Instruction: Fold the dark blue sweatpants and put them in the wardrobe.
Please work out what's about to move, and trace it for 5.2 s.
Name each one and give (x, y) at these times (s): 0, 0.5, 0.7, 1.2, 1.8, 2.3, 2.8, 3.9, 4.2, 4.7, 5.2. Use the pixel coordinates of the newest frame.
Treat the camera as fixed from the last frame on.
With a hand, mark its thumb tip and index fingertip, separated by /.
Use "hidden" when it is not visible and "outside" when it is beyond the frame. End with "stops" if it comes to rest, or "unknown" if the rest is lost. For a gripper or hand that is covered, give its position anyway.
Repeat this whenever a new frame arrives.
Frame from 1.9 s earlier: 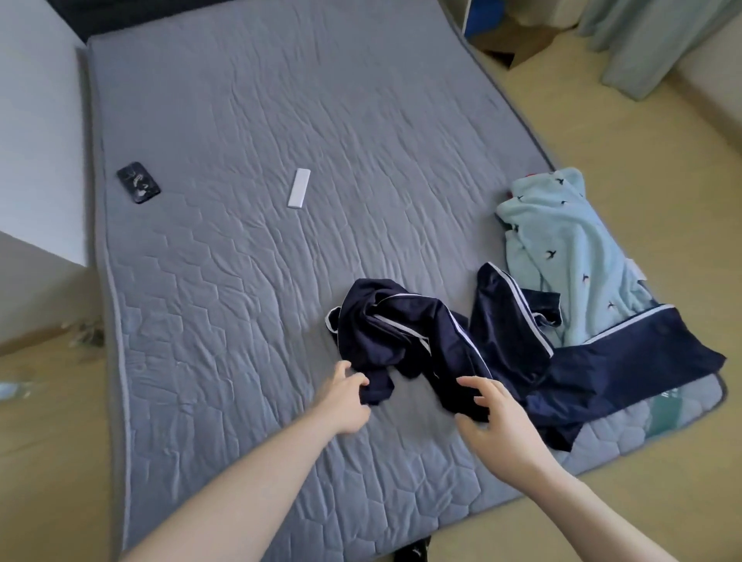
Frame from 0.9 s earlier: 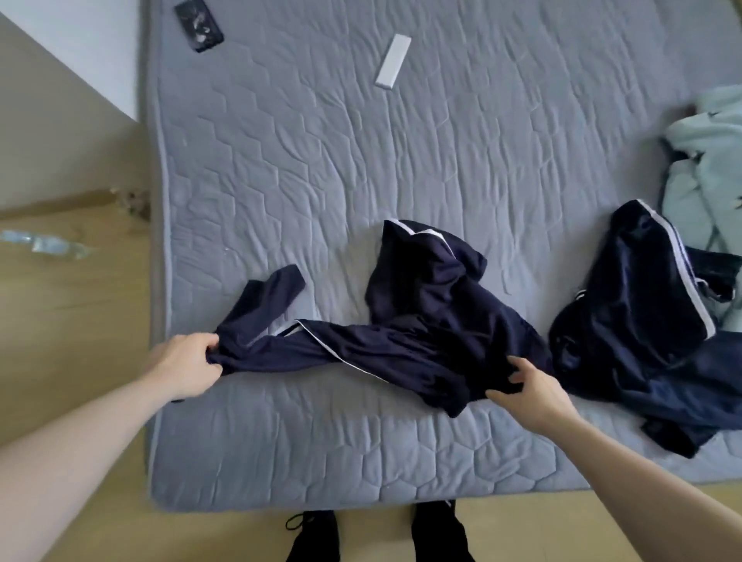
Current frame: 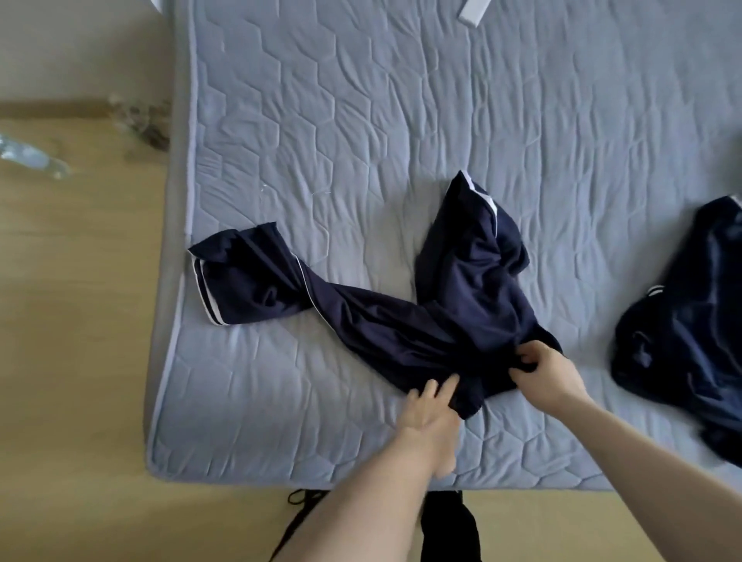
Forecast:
dark blue sweatpants with white stripes: (435, 324) (428, 324) (423, 327) (413, 342) (430, 481) hidden hidden (382, 309) (383, 313) (384, 309) (396, 304)
left hand: (440, 446)/(447, 428) (438, 461)/(411, 381) (418, 466)/(388, 405) (383, 447)/(389, 427) unknown
right hand: (514, 373)/(517, 351) (514, 411)/(507, 402) (506, 422)/(522, 418) (528, 507)/(529, 411) unknown

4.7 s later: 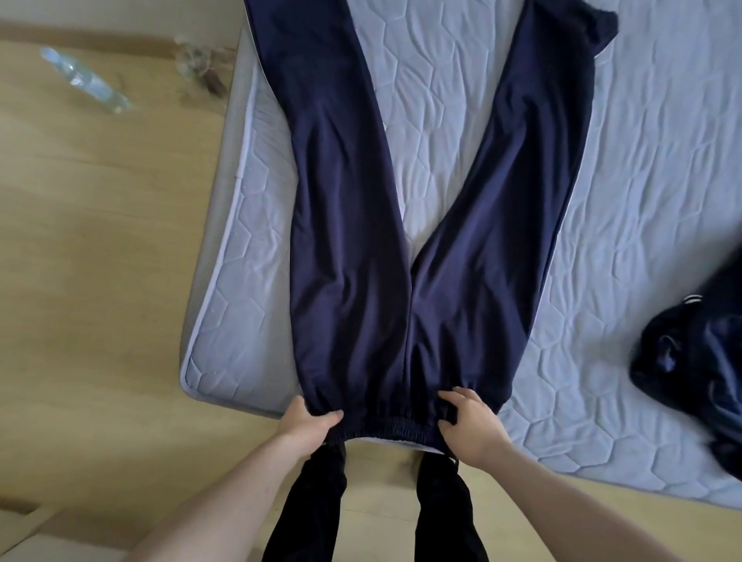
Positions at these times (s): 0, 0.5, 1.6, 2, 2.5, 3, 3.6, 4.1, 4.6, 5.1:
dark blue sweatpants with white stripes: (413, 278) (433, 272) (478, 256) (490, 247) (523, 235) (502, 230) (502, 200) (514, 186) (514, 179) (504, 207)
left hand: (342, 413)/(321, 408) (427, 386)/(420, 337) (443, 204)/(411, 187) (456, 162)/(417, 160) (523, 115)/(515, 62) (459, 157)/(435, 126) (465, 191)/(393, 131) (466, 189)/(393, 128) (470, 187)/(393, 126) (467, 195)/(394, 131)
right hand: (443, 421)/(441, 390) (499, 395)/(489, 369) (475, 319)/(488, 294) (528, 326)/(537, 328) (547, 338)/(557, 340) (540, 307)/(556, 284) (561, 117)/(553, 122) (519, 135)/(510, 116) (593, 55)/(620, 65) (530, 252)/(548, 238)

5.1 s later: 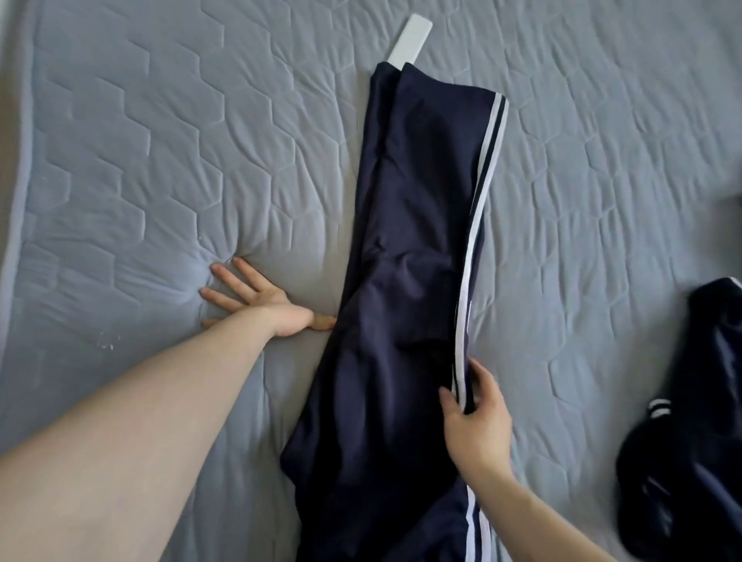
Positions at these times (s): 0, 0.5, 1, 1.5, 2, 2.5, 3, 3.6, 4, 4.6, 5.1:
dark blue sweatpants with white stripes: (400, 330) (397, 390) (399, 397) (403, 474) (436, 405) (431, 377) (419, 338) outside outside (411, 454) (411, 510)
left hand: (347, 327)/(233, 260) (307, 443)/(263, 405) outside outside (338, 441)/(364, 446) (344, 384)/(350, 368) (363, 443)/(305, 419) outside outside (370, 478)/(302, 441) outside
right hand: (445, 390)/(464, 364) (449, 515)/(450, 518) outside outside (550, 478)/(506, 478) (502, 450)/(490, 432) (438, 457)/(489, 435) outside outside (476, 508)/(526, 498) (475, 556)/(519, 547)

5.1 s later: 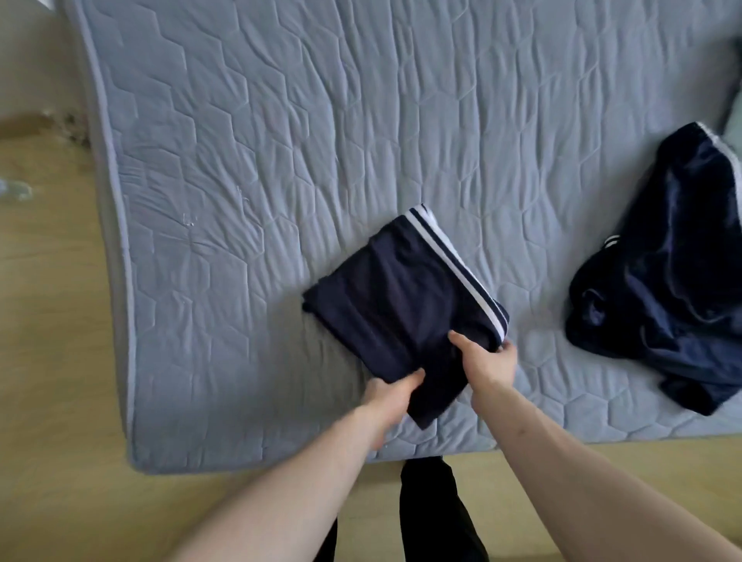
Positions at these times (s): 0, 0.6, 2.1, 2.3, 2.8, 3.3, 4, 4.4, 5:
dark blue sweatpants with white stripes: (406, 311) (430, 343) hidden hidden hidden hidden hidden hidden hidden
left hand: (429, 365)/(410, 378) (394, 322)/(367, 301) unknown
right hand: (447, 330)/(483, 334) (468, 352)/(501, 332) unknown

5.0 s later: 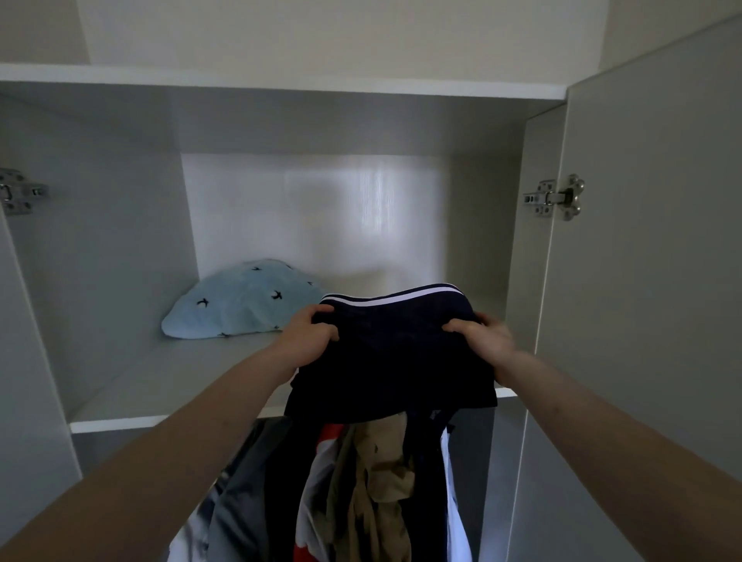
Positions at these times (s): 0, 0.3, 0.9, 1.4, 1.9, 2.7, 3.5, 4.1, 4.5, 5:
dark blue sweatpants with white stripes: (394, 353) (383, 335) (372, 321) (375, 302) (367, 295) (356, 300) hidden hidden hidden hidden
left hand: (334, 335)/(335, 310) (342, 318)/(339, 302) (375, 359)/(379, 339) (378, 330)/(377, 319) (372, 319)/(368, 313) (403, 381)/(424, 354) unknown
right hand: (443, 326)/(455, 316) (426, 307)/(452, 303) (401, 341)/(404, 325) (401, 321)/(402, 311) (394, 312)/(396, 300) (438, 390)/(448, 353) unknown

